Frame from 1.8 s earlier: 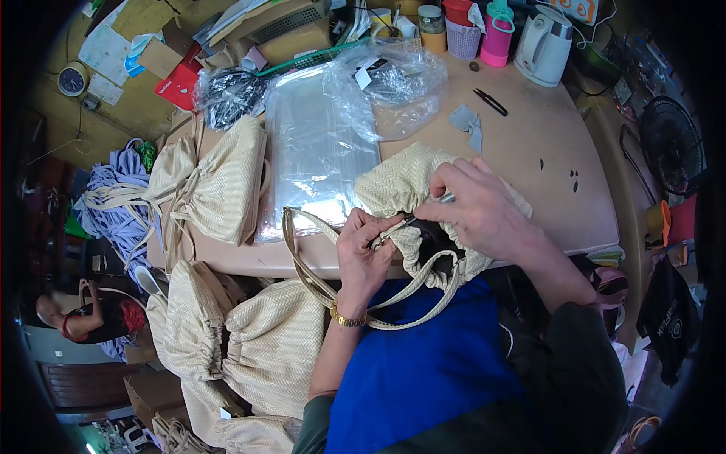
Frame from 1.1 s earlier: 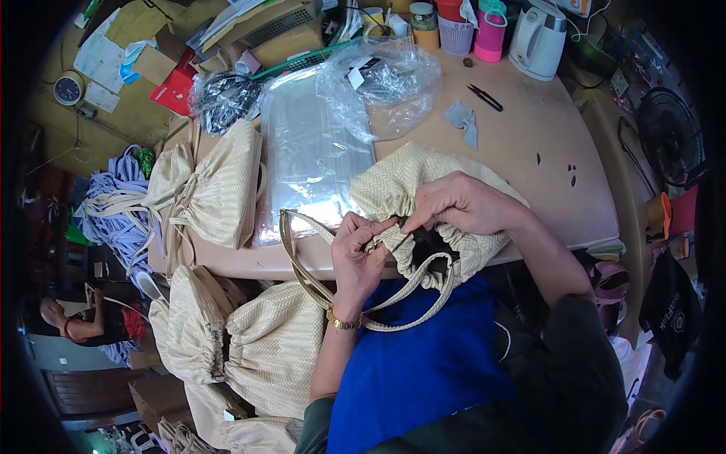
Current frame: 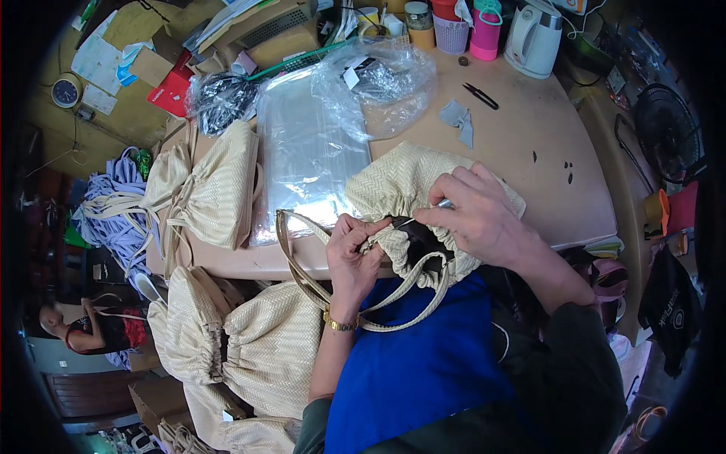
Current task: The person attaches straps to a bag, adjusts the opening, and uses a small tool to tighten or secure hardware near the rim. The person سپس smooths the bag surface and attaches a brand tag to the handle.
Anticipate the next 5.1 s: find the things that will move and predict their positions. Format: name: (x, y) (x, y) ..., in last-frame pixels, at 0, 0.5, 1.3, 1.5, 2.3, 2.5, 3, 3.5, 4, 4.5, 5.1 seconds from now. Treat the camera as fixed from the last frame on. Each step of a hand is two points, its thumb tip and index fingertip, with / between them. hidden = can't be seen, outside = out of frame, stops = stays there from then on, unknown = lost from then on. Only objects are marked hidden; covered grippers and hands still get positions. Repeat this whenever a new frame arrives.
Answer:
cream woven drawstring bag: (415, 193) (411, 194) (429, 64) (443, 99) (463, 190) (448, 194) stops
small silver screwdriver: (424, 215) (401, 240) (473, 210) (436, 203) (432, 175) (440, 190) (466, 244) (462, 247) (464, 241) stops
left hand: (392, 241)/(384, 216) (387, 254)/(387, 228) (314, 86)/(267, 45) (374, 186)/(341, 144) (429, 265)/(439, 243) (433, 264)/(428, 223) (430, 263)/(430, 221) (427, 265)/(428, 228) (429, 263)/(427, 222) stops
right hand: (448, 217)/(424, 216) (427, 219)/(413, 222) (447, 218)/(498, 142) (454, 184)/(447, 153) (434, 181)/(429, 171) (470, 194)/(450, 178) (485, 249)/(469, 242) (478, 256)/(464, 241) (484, 252)/(463, 251) (494, 236)/(465, 235) (492, 243)/(466, 235)

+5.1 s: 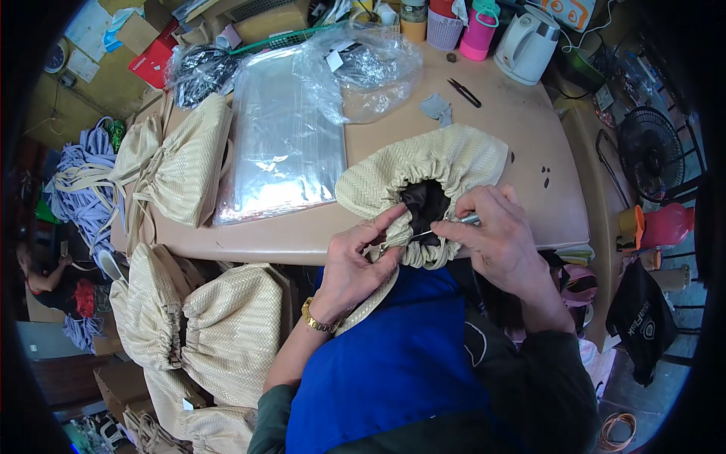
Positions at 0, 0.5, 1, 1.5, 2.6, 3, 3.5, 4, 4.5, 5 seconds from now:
small silver screwdriver: (440, 228) (438, 228) (413, 231) (419, 225) (402, 232) (404, 227) (406, 236) (401, 230) (394, 233) (411, 224)
left hand: (397, 253)/(395, 209) (396, 252)/(396, 209) (390, 252)/(390, 211) (392, 251)/(391, 207) (392, 250)/(391, 207) (387, 252)/(389, 203) (381, 253)/(388, 199) (381, 257)/(395, 206) (373, 262)/(379, 197) (380, 253)/(362, 205)
right hand: (466, 236)/(439, 226) (463, 237)/(436, 227) (449, 228)/(426, 222) (448, 225)/(424, 225) (437, 232)/(410, 226) (429, 228)/(418, 219) (432, 233)/(413, 234) (429, 236)/(404, 231) (427, 223)/(416, 222) (436, 218)/(426, 220)

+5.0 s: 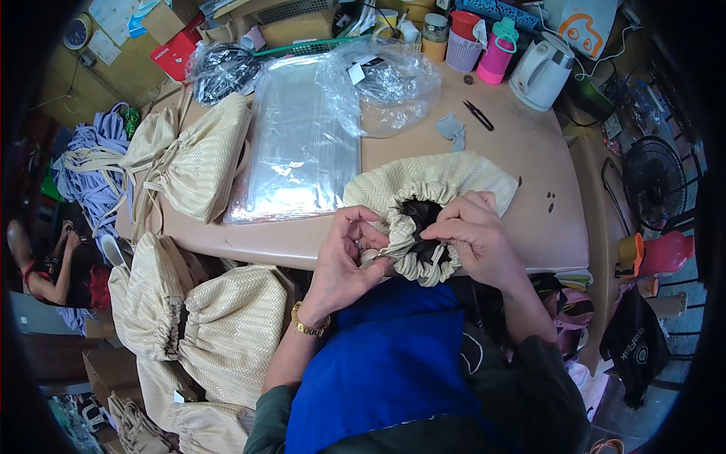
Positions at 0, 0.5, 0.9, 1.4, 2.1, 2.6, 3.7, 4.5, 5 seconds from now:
small silver screwdriver: (421, 238) (416, 248) (430, 231) (441, 181) (451, 122) stops
black thread snips: (479, 116) (479, 116) (479, 116) (479, 116) (479, 116) (478, 95) (401, 225) (390, 243) (394, 240)
left hand: (388, 264)/(375, 217) (390, 263)/(375, 230) (387, 256)/(373, 234) (386, 222)/(387, 204) (385, 224)/(383, 221) (385, 234)/(384, 228) (368, 236)/(368, 235) (368, 253)/(365, 251) (385, 270)/(382, 267)
right hand: (445, 235)/(435, 236) (441, 255)/(419, 248) (434, 236)/(429, 235) (412, 227)/(399, 217) (464, 112)/(468, 102) (491, 97)/(484, 94) (402, 237)/(404, 210) (406, 252)/(399, 235) (405, 248)/(406, 236)

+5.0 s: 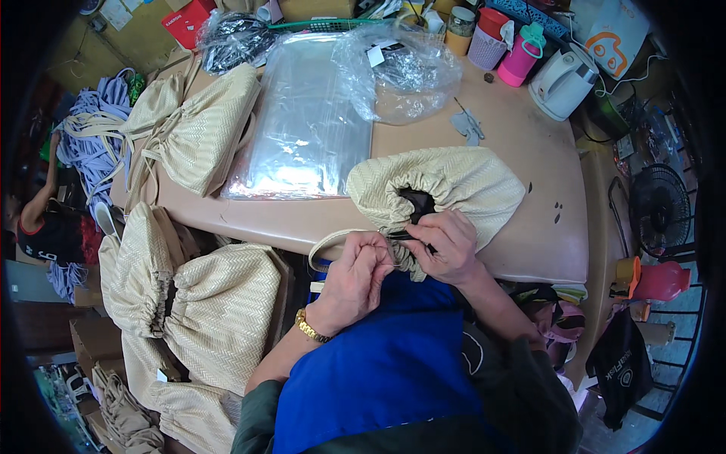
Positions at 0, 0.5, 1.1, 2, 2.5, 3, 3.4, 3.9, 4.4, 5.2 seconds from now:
small silver screwdriver: (470, 118) (470, 118) (463, 117) (499, 130) (442, 208) (448, 221) (443, 220) (417, 218) (431, 216) (416, 218)
black thread snips: (404, 235) (523, 138) (506, 118) stops
left hand: (387, 263)/(384, 260) (255, 215)/(268, 237) (235, 240)/(230, 240) (392, 261)/(403, 247) (375, 236)/(388, 222) (384, 232)/(381, 221) stops
right hand: (409, 242)/(412, 229) (511, 146)/(522, 127) (466, 133)/(476, 128) (506, 129)/(508, 128) (459, 217)/(442, 208) (464, 234)/(444, 218) (459, 234)/(439, 216) (447, 226)/(424, 218) stops

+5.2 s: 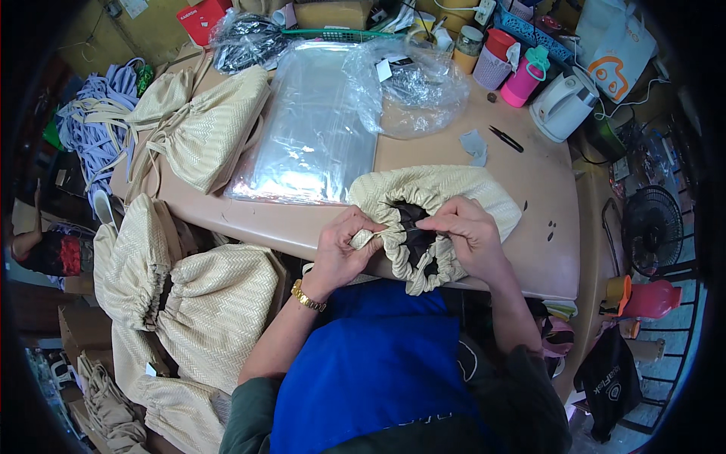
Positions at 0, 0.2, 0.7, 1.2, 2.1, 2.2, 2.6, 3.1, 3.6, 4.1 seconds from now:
small silver screwdriver: (415, 229) (413, 230) (427, 229) (410, 229) (419, 226) (418, 229) (412, 230) (410, 225) (414, 227) (452, 200)
left hand: (381, 240)/(379, 230) (382, 240)/(380, 229) (382, 240)/(381, 229) (385, 243)/(384, 231) (384, 243)/(384, 230) (384, 244)/(385, 230) (384, 244)/(384, 230) (386, 243)/(385, 229) (386, 244)/(385, 228) (406, 248)/(403, 215)
right hand: (449, 235)/(423, 227) (448, 233)/(422, 225) (448, 238)/(425, 227) (441, 233)/(419, 222) (442, 235)/(417, 226) (436, 242)/(416, 226) (435, 236)/(421, 222) (423, 225)/(421, 224) (436, 221)/(426, 222) (442, 203)/(434, 198)

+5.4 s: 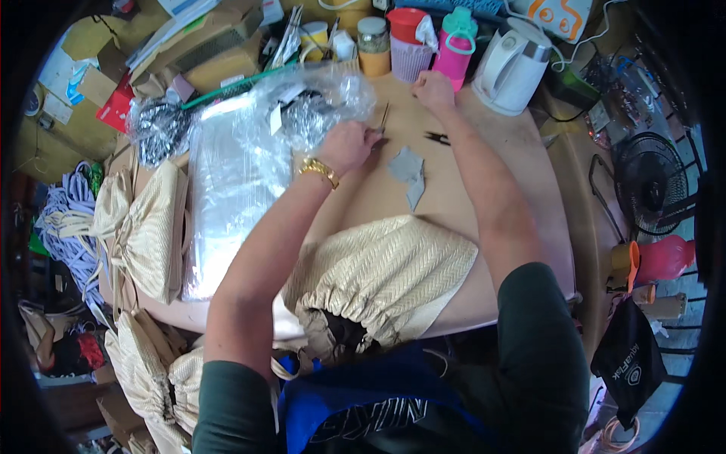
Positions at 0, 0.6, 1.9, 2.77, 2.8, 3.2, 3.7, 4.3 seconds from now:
cream woven drawstring bag: (380, 278) (382, 268) (327, 246) (140, 130) (132, 108) (239, 221) (313, 253) (323, 252)
small silver screwdriver: (382, 125) (340, 249) stops
small grey cloth scrap: (408, 171) (408, 171) (408, 171) (408, 171) (408, 171) (405, 170) (401, 169) (414, 214)
left hand: (377, 136)/(366, 136) (325, 328)/(305, 296) (266, 203)/(264, 202) (20, 259)/(25, 213) (22, 258)/(25, 216) (144, 329)/(124, 329) (279, 300)/(263, 291) (284, 290)/(276, 280)
right hand: (415, 86)/(418, 88) (368, 224)/(359, 213) (351, 244)/(366, 229) outside unknown

